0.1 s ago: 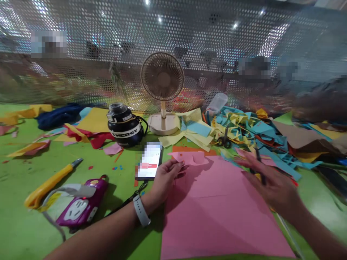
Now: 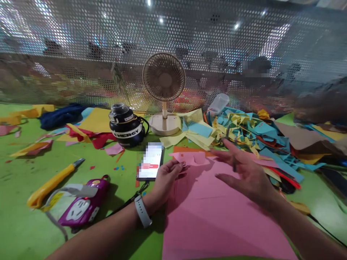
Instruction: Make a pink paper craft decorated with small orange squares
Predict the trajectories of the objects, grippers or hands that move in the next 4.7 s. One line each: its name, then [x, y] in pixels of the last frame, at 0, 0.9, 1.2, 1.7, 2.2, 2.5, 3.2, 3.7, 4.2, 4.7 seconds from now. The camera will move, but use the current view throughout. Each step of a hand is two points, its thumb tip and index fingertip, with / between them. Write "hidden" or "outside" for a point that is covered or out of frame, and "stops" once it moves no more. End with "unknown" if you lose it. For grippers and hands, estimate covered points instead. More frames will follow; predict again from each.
metal tweezers: [234, 162] [202, 157] [202, 158] [203, 158] [203, 159] [202, 160] [202, 161] [201, 161] [201, 161] [223, 150]
right hand: [217, 172]/[220, 139] [198, 153]/[195, 156] [198, 154]/[195, 157] [199, 154]/[198, 155] [199, 155]/[197, 156] [199, 156]/[197, 157] [198, 157]/[196, 157] [198, 158]/[196, 157] [197, 158]/[196, 158] [219, 146]/[212, 144]

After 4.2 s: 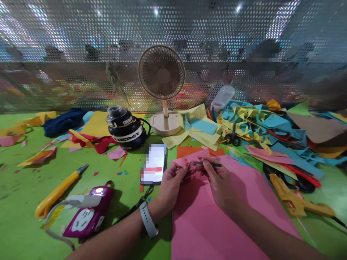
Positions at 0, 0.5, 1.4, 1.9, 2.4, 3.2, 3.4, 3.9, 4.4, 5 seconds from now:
metal tweezers: [207, 164] [231, 150] [210, 161] [208, 159] [236, 135] [207, 161] [207, 161] [203, 160] [205, 159] [207, 159]
folded pink paper craft: [192, 162] [195, 166] [198, 170] [200, 171] [204, 173] [197, 169] stops
left hand: [191, 165]/[188, 168] [195, 168]/[188, 175] [199, 175]/[190, 180] [202, 177]/[190, 182] [200, 175]/[190, 180] [199, 174]/[192, 178] [198, 172]/[193, 178] [201, 174]/[197, 178] [202, 178]/[197, 177] [204, 180]/[197, 178]
right hand: [203, 161]/[202, 160] [226, 147]/[219, 144] [198, 168]/[196, 167] [200, 168]/[199, 171] [228, 143]/[227, 138] [198, 169]/[196, 168] [200, 169]/[195, 166] [200, 170]/[191, 168] [201, 167]/[195, 165] [201, 167]/[195, 165]

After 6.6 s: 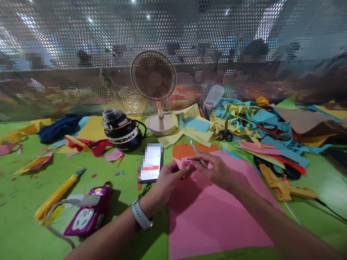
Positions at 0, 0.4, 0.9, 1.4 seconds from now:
metal tweezers: [198, 155] [200, 150] [222, 136] [226, 166]
left hand: [193, 166]/[191, 168] [194, 171]/[192, 168] [187, 163]/[185, 165] [187, 163]/[185, 165]
right hand: [194, 163]/[189, 161] [195, 160]/[191, 157] [211, 137]/[206, 131] [219, 168]/[213, 168]

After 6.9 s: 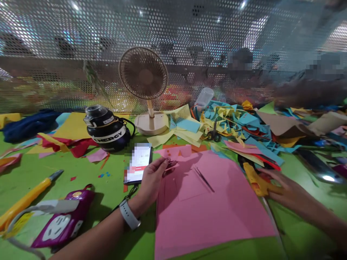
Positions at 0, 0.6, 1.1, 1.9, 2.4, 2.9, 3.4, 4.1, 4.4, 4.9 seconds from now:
metal tweezers: [204, 179] [202, 177] [205, 173] [207, 147] [187, 141] [185, 137] stops
folded pink paper craft: [175, 153] [176, 157] [181, 160] [185, 164] [187, 166] [188, 163] stops
left hand: [171, 160]/[171, 160] [173, 162]/[173, 162] [177, 166]/[178, 167] [180, 169]/[181, 171] [181, 171]/[183, 175] [182, 169]/[183, 174] stops
right hand: [264, 185]/[258, 171] [207, 180]/[213, 183] [207, 176]/[211, 178] [207, 147]/[207, 149] [187, 145]/[186, 146] [184, 135]/[186, 141] stops

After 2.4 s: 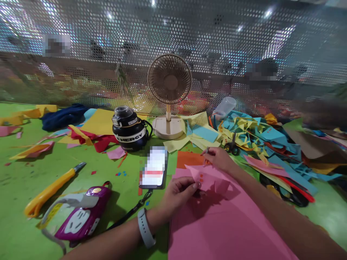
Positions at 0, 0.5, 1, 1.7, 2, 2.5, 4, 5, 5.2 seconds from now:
metal tweezers: [207, 152] [203, 147] [202, 148] [202, 149] [203, 148] [204, 148] [201, 148] [210, 148] [216, 151]
left hand: [202, 185]/[202, 189] [203, 183]/[201, 188] [204, 183]/[202, 188] [204, 184]/[202, 188] [204, 184]/[202, 188] [204, 184]/[202, 188] [205, 184]/[202, 189] [202, 182]/[197, 184] [199, 179]/[195, 181]
right hand: [204, 155]/[203, 156] [201, 144]/[202, 150] [199, 145]/[200, 150] [199, 145]/[201, 149] [199, 144]/[201, 149] [199, 143]/[202, 148] [198, 145]/[200, 149] [208, 142]/[210, 145] [213, 146]/[213, 149]

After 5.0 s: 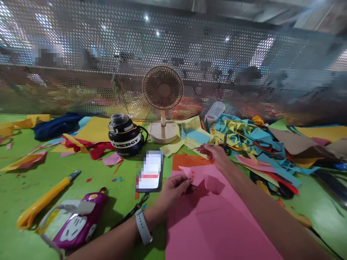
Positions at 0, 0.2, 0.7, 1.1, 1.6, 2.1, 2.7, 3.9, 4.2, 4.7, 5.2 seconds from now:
metal tweezers: [202, 149] [207, 151] [207, 170] [206, 170] [205, 171] [205, 172] [206, 172] [208, 167] [210, 168] stops
folded pink paper craft: [201, 178] [197, 176] [193, 174] [192, 173] [192, 173] [192, 173] [192, 172] [195, 179] stops
left hand: [195, 180]/[192, 184] [192, 178]/[190, 180] [192, 177]/[191, 180] [191, 177]/[188, 178] stops
right hand: [201, 144]/[203, 147] [205, 147]/[206, 150] [205, 166]/[204, 169] [204, 166]/[203, 170] [204, 167]/[202, 171] [204, 167]/[203, 172] [205, 168]/[203, 171] [199, 178]/[196, 174] [201, 175]/[199, 172] [203, 175]/[200, 172] [203, 175]/[201, 170]

